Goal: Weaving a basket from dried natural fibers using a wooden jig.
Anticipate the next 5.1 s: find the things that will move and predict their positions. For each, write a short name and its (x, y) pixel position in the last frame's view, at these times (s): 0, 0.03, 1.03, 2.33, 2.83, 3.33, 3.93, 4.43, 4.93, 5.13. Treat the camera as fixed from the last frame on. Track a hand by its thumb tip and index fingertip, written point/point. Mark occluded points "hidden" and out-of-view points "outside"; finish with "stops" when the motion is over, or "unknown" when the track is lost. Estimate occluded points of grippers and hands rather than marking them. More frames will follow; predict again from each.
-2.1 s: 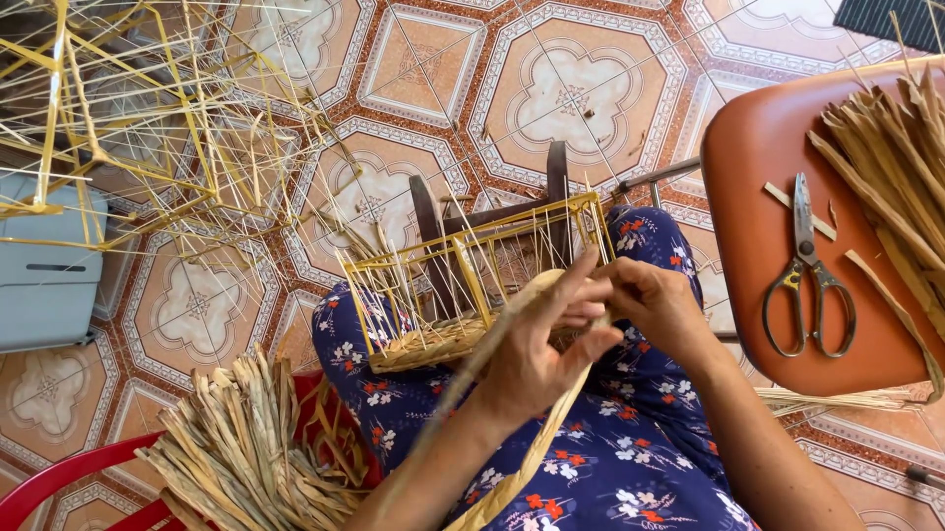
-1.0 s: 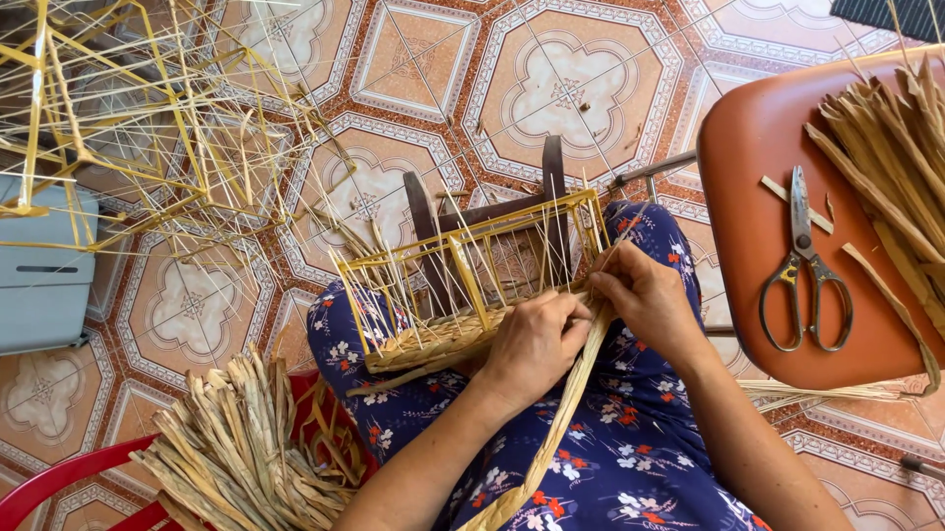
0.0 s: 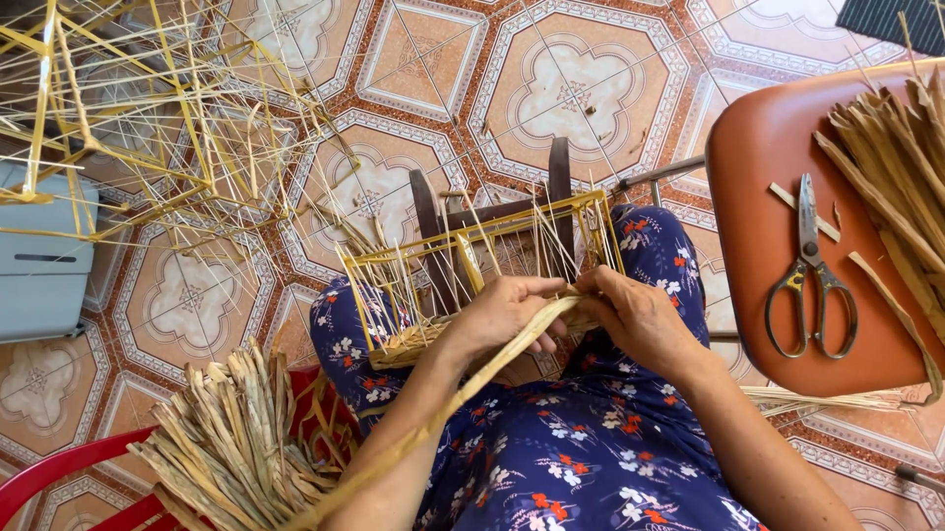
long dried fiber strand: (450, 401) (458, 406) (396, 380) (367, 344) (404, 371) (409, 393) (504, 363) (397, 351) (434, 230) (458, 132)
shorter dried fiber strand: hidden hidden (426, 412) (484, 306) (537, 293) (409, 264) (384, 370) (391, 373) (399, 377) (403, 374)
left hand: (551, 297)/(567, 282) (555, 299)/(569, 280) (551, 322)/(551, 308) (603, 383)/(600, 363) (571, 297)/(577, 297) (530, 334)/(509, 289) (490, 355)/(487, 343) (510, 341)/(524, 324) (539, 311)/(553, 290) (546, 282)/(538, 287)
right hand: (585, 302)/(586, 289) (585, 300)/(588, 288) (579, 304)/(579, 295) (571, 302)/(573, 291) (584, 304)/(580, 291) (565, 296)/(560, 291) (560, 295)/(568, 288) (571, 303)/(568, 287) (557, 298)/(559, 287) (563, 295)/(558, 290)

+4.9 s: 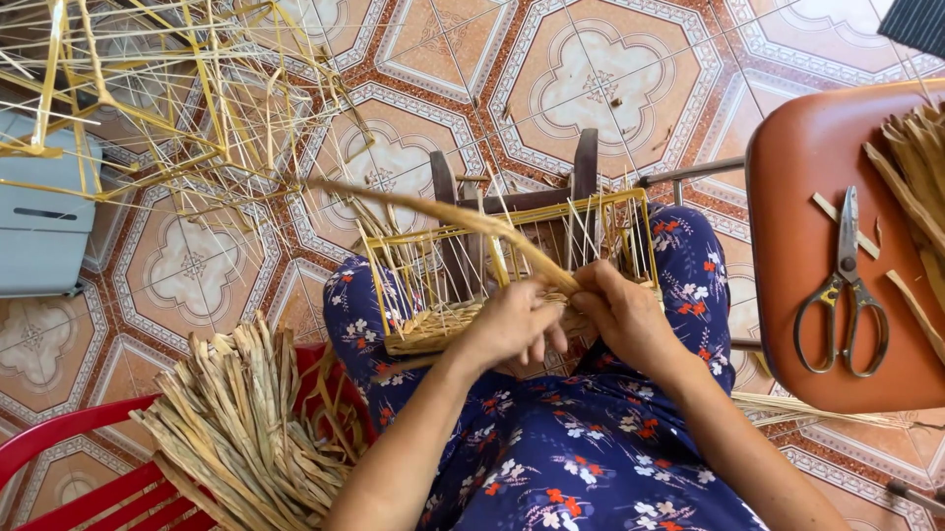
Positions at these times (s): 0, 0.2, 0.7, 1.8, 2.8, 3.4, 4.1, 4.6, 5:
yellow wire basket frame with woven base: (509, 268) (511, 268) (516, 268) (521, 271) stops
long dried fiber strand: (458, 217) (489, 117) (391, 394) (403, 355) (420, 348) (417, 268) (542, 149) (539, 227) (525, 243)
shorter dried fiber strand: (413, 363) (418, 360) (538, 378) (448, 259) (391, 412) (363, 338) (364, 369) stops
left hand: (559, 306)/(574, 285) (568, 277)/(559, 281) (518, 327)/(511, 314) (531, 308)/(531, 322) (532, 358)/(512, 303) (541, 339)/(523, 331) (509, 269)/(508, 259) (469, 298)/(485, 289) (465, 313)/(480, 312)
right hand: (578, 294)/(581, 283) (584, 291)/(579, 285) (570, 308)/(562, 299) (553, 299)/(555, 291) (549, 295)/(554, 280) (527, 305)/(533, 293) (526, 296)/(538, 303) (558, 285)/(547, 271) (532, 302)/(520, 262)

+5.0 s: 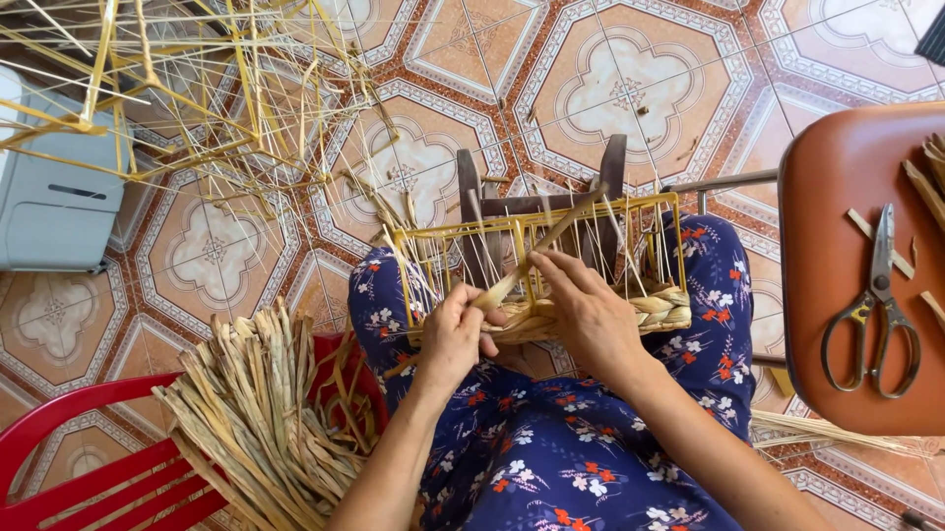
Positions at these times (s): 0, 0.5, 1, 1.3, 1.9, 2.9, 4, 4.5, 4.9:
yellow wire basket frame with woven base: (540, 270) (542, 270) (548, 270) (547, 266) (553, 270) (556, 270) (571, 267) stops
long dried fiber strand: (543, 243) (496, 282) (398, 353) (390, 344) (526, 248) (477, 385) stops
shorter dried fiber strand: (403, 364) (404, 378) (404, 387) (398, 368) (383, 365) (444, 347) stops
thin dried fiber strand: hidden hidden hidden hidden hidden hidden (269, 425) (227, 419) (226, 390)
left hand: (477, 309)/(493, 309) (458, 329)/(468, 326) (523, 389)/(501, 355) (499, 324)/(500, 310) (518, 307)/(525, 290) (385, 337)/(374, 319) (257, 365)/(255, 361) (177, 319)/(179, 315) (185, 318)/(198, 328)
right hand: (547, 302)/(539, 261) (587, 280)/(579, 265) (571, 297)/(564, 279) (554, 309)/(544, 282) (541, 305)/(543, 295) (699, 255)/(705, 238) (707, 256)/(693, 249) (704, 250)/(691, 239) (701, 251)/(688, 236)

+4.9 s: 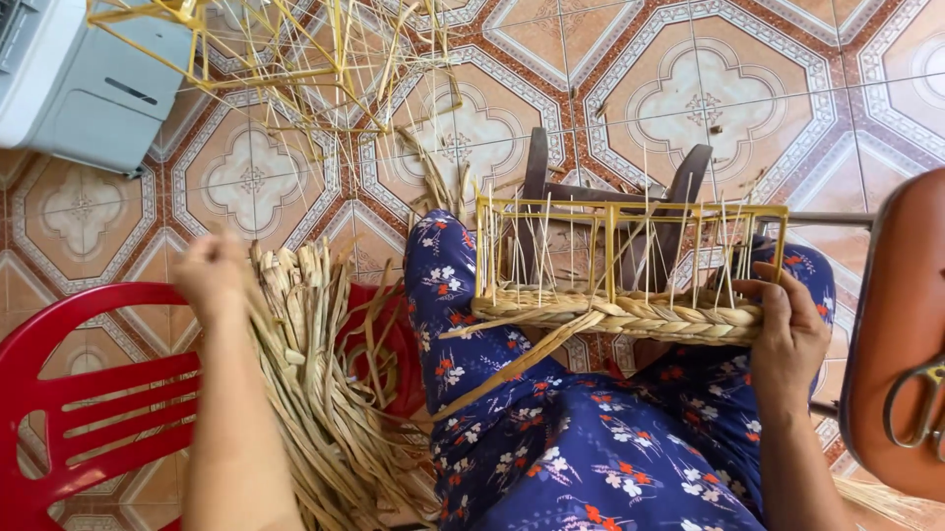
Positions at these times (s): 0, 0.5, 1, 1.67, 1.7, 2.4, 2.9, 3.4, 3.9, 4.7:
long dried fiber strand: (517, 366) (517, 366) (518, 369) (569, 333) (573, 332) (463, 242) (433, 292) (427, 321) (392, 291) (508, 279)
shorter dried fiber strand: (495, 323) (495, 323) (461, 319) (461, 312) (460, 312) (465, 297) (462, 304) hidden hidden (530, 310)
thin dried fiber strand: (254, 317) (321, 334) (406, 343) (389, 339) (389, 339) (373, 357) (390, 399) (403, 396) (379, 284) (500, 399)
left hand: (230, 237)/(240, 250) (454, 268)/(479, 242) (583, 312)/(584, 299) (580, 343)/(572, 291) (585, 361)/(576, 289) (563, 314)/(548, 308) (572, 304)/(565, 287) (534, 341)/(548, 293) (535, 305)/(524, 280) (511, 295)/(508, 244)
right hand: (774, 284)/(761, 267) (672, 298)/(670, 271) (615, 323)/(620, 312) (592, 279)/(602, 273) (592, 278)/(601, 272) (566, 294)/(569, 283) (567, 293)/(566, 287) (567, 284)/(574, 277) (542, 295)/(546, 286) (547, 286)/(544, 281)

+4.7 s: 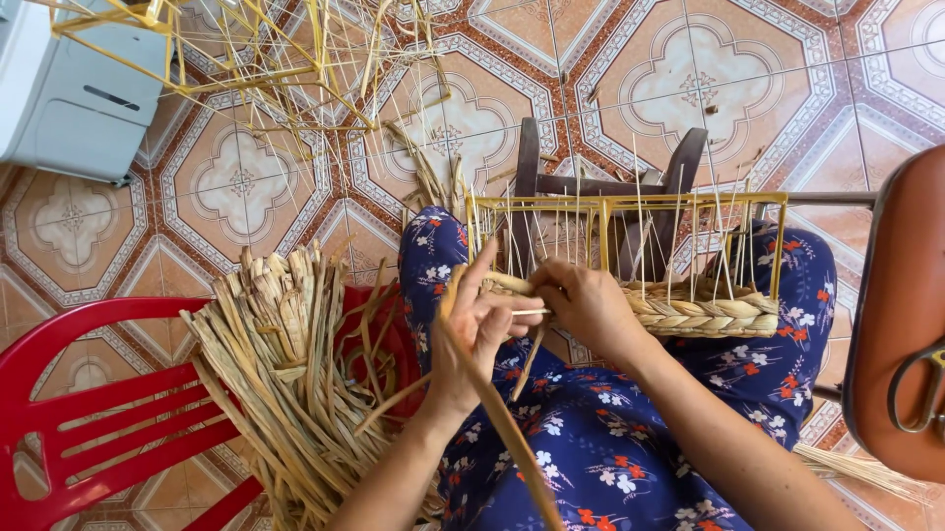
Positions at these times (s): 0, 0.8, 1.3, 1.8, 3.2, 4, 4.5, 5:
long dried fiber strand: (502, 280) (402, 355) (457, 220) (509, 259) (413, 273) (397, 267) (490, 310) (441, 246)
thin dried fiber strand: (495, 406) (343, 369) (349, 306) (380, 374) (431, 201) (458, 324) (359, 349) (341, 316)
left hand: (501, 301)/(497, 248) (519, 333)/(503, 318) (523, 295)/(503, 282) (543, 314)/(535, 310) (489, 285)/(487, 295) (446, 302)/(433, 310) (491, 328)/(466, 318) (485, 301)/(468, 290)
right hand: (541, 287)/(538, 282) (562, 275)/(567, 279) (525, 287)/(530, 279) (532, 281)/(526, 275) (512, 287)/(514, 276) (501, 294)/(506, 288) (514, 271)/(521, 264) (489, 290)/(493, 279)

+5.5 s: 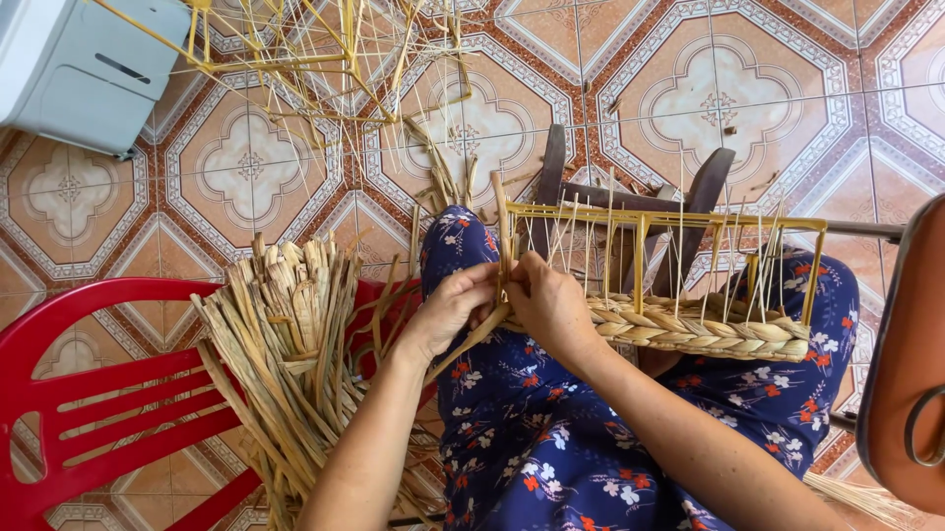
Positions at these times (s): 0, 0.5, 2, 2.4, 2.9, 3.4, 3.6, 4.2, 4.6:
yellow wire basket frame with woven base: (659, 285) (656, 280) (665, 294) (570, 320) (622, 342) (631, 347) (633, 346) (636, 358) (625, 353)
long dried fiber strand: (503, 229) (479, 264) (453, 332) (580, 446) (690, 455) (677, 469) (684, 478) (695, 504) (701, 480)
thin dried fiber strand: (465, 344) (465, 376) (469, 302) (569, 360) (628, 362) (648, 404) (603, 292) (543, 408) (513, 378)
left hand: (499, 289)/(518, 273) (482, 290)/(487, 283) (449, 268)/(457, 263) (435, 296)/(455, 270) (529, 348)/(520, 306) (652, 504)/(655, 489) (704, 441)/(699, 416) (748, 475)/(755, 431) (694, 492)/(680, 440)
right hand: (510, 280)/(522, 276) (511, 297)/(504, 290) (484, 318)/(514, 295) (691, 383)/(683, 341) (755, 401)/(750, 352) (734, 426)/(736, 402) (772, 417)/(776, 395) (752, 427)/(739, 410) (747, 420)/(758, 416)

